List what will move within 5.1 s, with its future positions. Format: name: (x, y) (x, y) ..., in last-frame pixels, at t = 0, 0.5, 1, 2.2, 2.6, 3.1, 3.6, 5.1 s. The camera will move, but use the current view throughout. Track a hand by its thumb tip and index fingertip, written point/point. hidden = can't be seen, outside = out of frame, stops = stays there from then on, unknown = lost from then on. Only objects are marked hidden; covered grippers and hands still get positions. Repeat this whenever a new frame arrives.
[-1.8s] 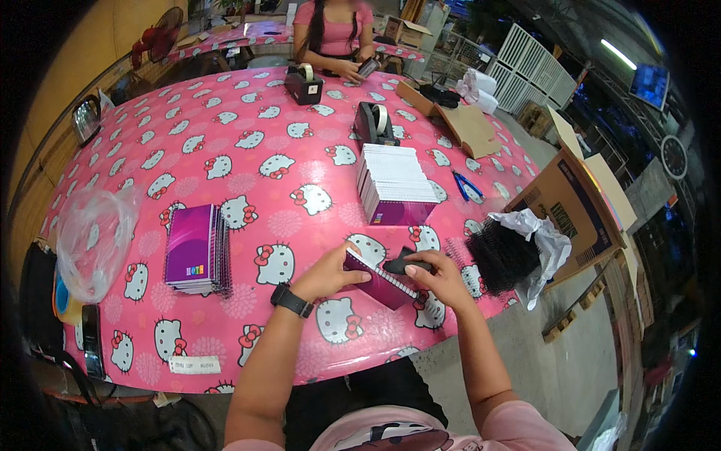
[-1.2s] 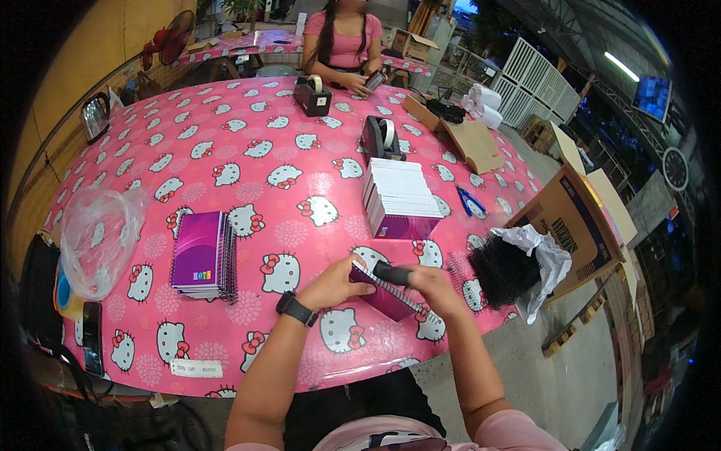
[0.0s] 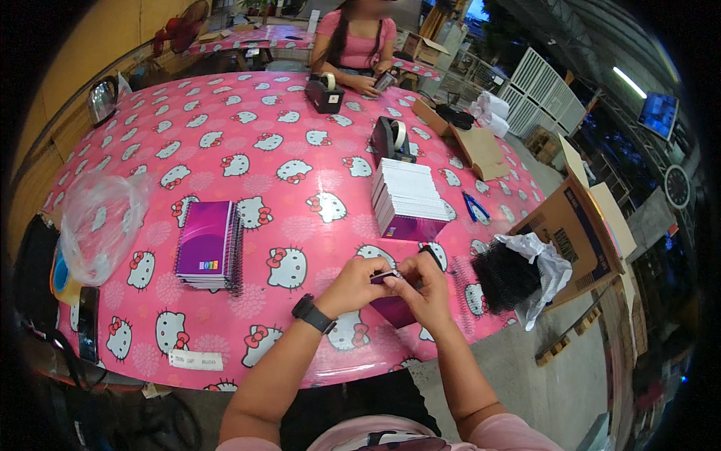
black curved rubber pad: (430, 256) (430, 256) (430, 256) (421, 267) (409, 268) (404, 272) (422, 262) (422, 262)
purple notebook: (394, 302) (392, 306) (396, 297) (211, 225) (207, 233) stops
purple notebook: hidden hidden hidden hidden hidden (419, 227) (362, 281) (359, 283)
black spiral coil: hidden hidden hidden (465, 296) (465, 296) (465, 296) (462, 278) (415, 292)
left hand: (394, 290)/(388, 282) (400, 290)/(388, 284) (390, 282)/(383, 264) (228, 247)/(201, 198) (334, 209)/(332, 189) (411, 218)/(416, 212) (357, 268)/(360, 261) (383, 293)/(385, 284)
right hand: (388, 280)/(400, 268) (392, 281)/(401, 275) (415, 275)/(414, 272) (396, 308)/(413, 276) (402, 293)/(407, 282) (398, 299)/(401, 286) (441, 289)/(447, 281) (410, 294)/(414, 287)

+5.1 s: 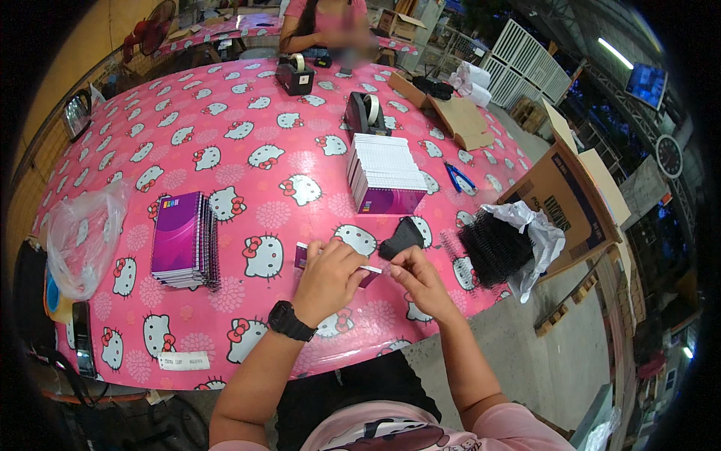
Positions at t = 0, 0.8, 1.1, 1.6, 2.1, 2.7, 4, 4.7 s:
black curved rubber pad: (401, 238) (401, 238) (401, 238) (390, 241) (391, 284) (381, 266) (381, 252) (391, 241)
purple notebook: (337, 266) (336, 266) (339, 267) (341, 269) (346, 277) (354, 276) (364, 281) (366, 279)
black spiral coil: (397, 271) (395, 278) (394, 289) (394, 302) (398, 306) (388, 298) (369, 275) (358, 257)
left hand: (363, 274)/(364, 265) (365, 279)/(368, 268) (371, 288)/(370, 276) (368, 290)/(363, 279) (355, 294)/(347, 280) (357, 299)/(355, 234) (357, 281)/(344, 257) (368, 277)/(356, 254)
right hand: (392, 273)/(396, 265) (384, 281)/(381, 257) (388, 267)/(388, 243) (382, 262)/(395, 232) (401, 282)/(386, 274) (383, 279)/(378, 264) (383, 264)/(379, 247) (363, 272)/(363, 247)

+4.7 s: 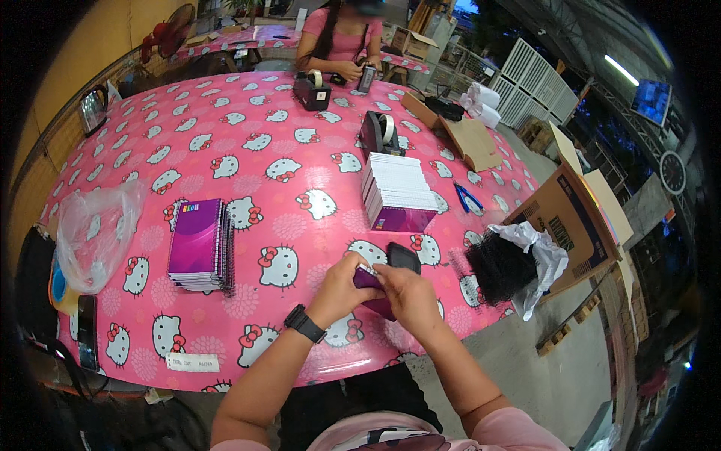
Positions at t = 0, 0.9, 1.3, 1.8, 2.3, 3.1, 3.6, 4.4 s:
black curved rubber pad: (403, 257) (403, 257) (403, 257) (403, 257) (403, 257) (410, 257) (422, 257) (419, 251)
purple notebook: (377, 292) (370, 288) (374, 288) (382, 302) (180, 210) (195, 237) stops
purple notebook: hidden hidden hidden hidden hidden hidden (407, 218) (346, 267)
left hand: (378, 291)/(366, 268) (377, 293)/(365, 273) (375, 288)/(364, 275) (383, 291)/(375, 276) (162, 237)/(153, 227) (222, 244)/(217, 230) (405, 209)/(409, 202) (341, 267)/(344, 258)
right hand: (374, 285)/(374, 262) (368, 282)/(372, 266) (364, 283)/(370, 272) (376, 286)/(376, 274) (424, 292)/(433, 271) (405, 288)/(412, 271) (403, 287)/(413, 273) (449, 273)/(457, 265)

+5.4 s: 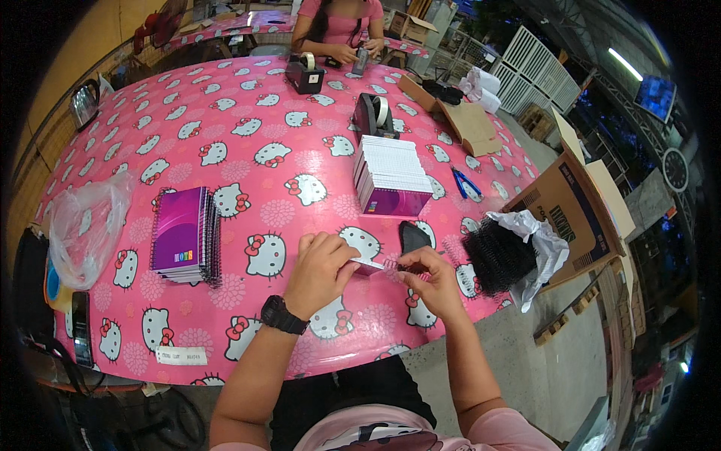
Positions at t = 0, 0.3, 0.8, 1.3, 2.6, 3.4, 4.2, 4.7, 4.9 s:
black curved rubber pad: (413, 238) (413, 238) (413, 238) (413, 238) (413, 238) (402, 244) (397, 268) (409, 283) (405, 274)
purple notebook: (351, 264) (349, 264) (353, 268) (354, 271) (355, 277) (340, 270) (358, 284) (366, 286) (367, 287)
black spiral coil: (400, 268) (399, 271) (403, 269) (403, 277) (394, 280) (405, 297) (400, 297) stops
left hand: (354, 266)/(356, 254) (354, 266)/(356, 255) (356, 270)/(357, 259) (359, 269)/(358, 262) (366, 278)/(366, 269) (380, 299)/(377, 283) (368, 297)/(356, 277) stops
right hand: (401, 273)/(400, 264) (402, 269)/(394, 263) (404, 265)/(393, 261) (395, 280)/(395, 269) (384, 279)/(383, 255) (398, 271)/(407, 236) (401, 276)/(394, 262) (424, 285)/(399, 273) (413, 282)/(400, 273)

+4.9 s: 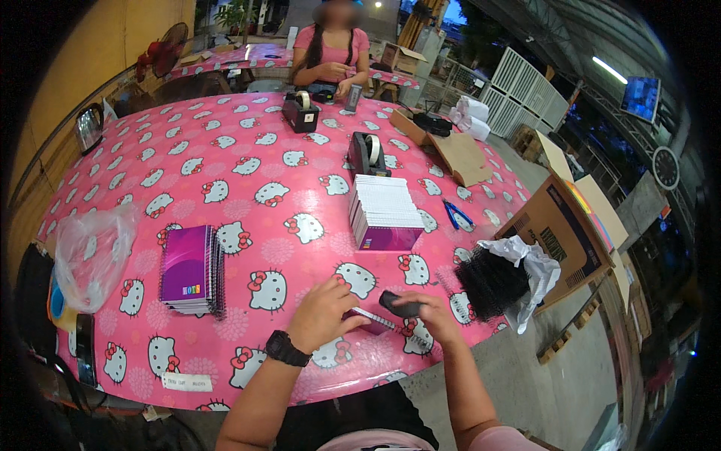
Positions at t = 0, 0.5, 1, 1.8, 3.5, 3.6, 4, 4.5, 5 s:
black curved rubber pad: (399, 304) (394, 298) (390, 295) (397, 281) stops
purple notebook: (363, 318) (362, 310) (365, 314) (368, 312) (354, 298) (339, 289) (164, 254) (191, 265) (196, 255)
black spiral coil: (390, 326) (378, 312) (374, 312) (373, 305) (357, 272) (341, 261) (163, 224) hidden hidden
left hand: (364, 322)/(353, 308) (357, 310)/(344, 273) (359, 316)/(346, 295) (362, 312)/(350, 292) (333, 280)/(325, 264) (319, 274)/(311, 256) (124, 233)/(117, 219) (206, 219)/(207, 215) (209, 277)/(198, 223)
right hand: (407, 311)/(394, 303) (407, 306)/(390, 299) (405, 302)/(387, 295) (395, 288)/(404, 267) (378, 297)/(393, 265) (387, 293)/(405, 260) (412, 314)/(412, 304) (409, 313)/(407, 308) (409, 314)/(406, 310)

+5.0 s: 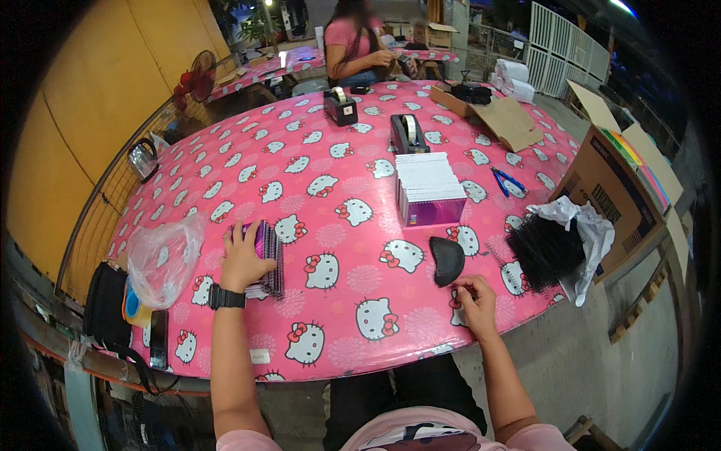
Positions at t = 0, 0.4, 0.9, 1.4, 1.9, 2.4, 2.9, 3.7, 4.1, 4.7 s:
black curved rubber pad: (446, 260) (446, 260) (446, 260) (446, 260) (446, 260) (446, 260) (446, 260) (444, 261) (428, 257) (428, 256)
purple notebook: hidden (438, 210) (416, 214) (381, 269) (384, 276) stops
black spiral coil: hidden hidden hidden hidden (489, 257) (443, 275) (443, 282) (444, 299) (443, 300) (452, 302)
left hand: (270, 266)/(256, 221) (300, 241)/(279, 203) (371, 259)/(369, 236) (389, 273)/(403, 258) (400, 277)/(405, 267) (404, 279)/(410, 270) (404, 280)/(408, 272) (418, 294)/(415, 284) stops
right hand: (460, 288)/(457, 284) (463, 237)/(464, 227) (426, 212)/(428, 202) (456, 245)/(458, 238) (481, 257)/(482, 254) (440, 281)/(440, 271) (439, 286)/(438, 278) (447, 277)/(444, 255) (425, 280)/(433, 250) (420, 273)/(433, 248)

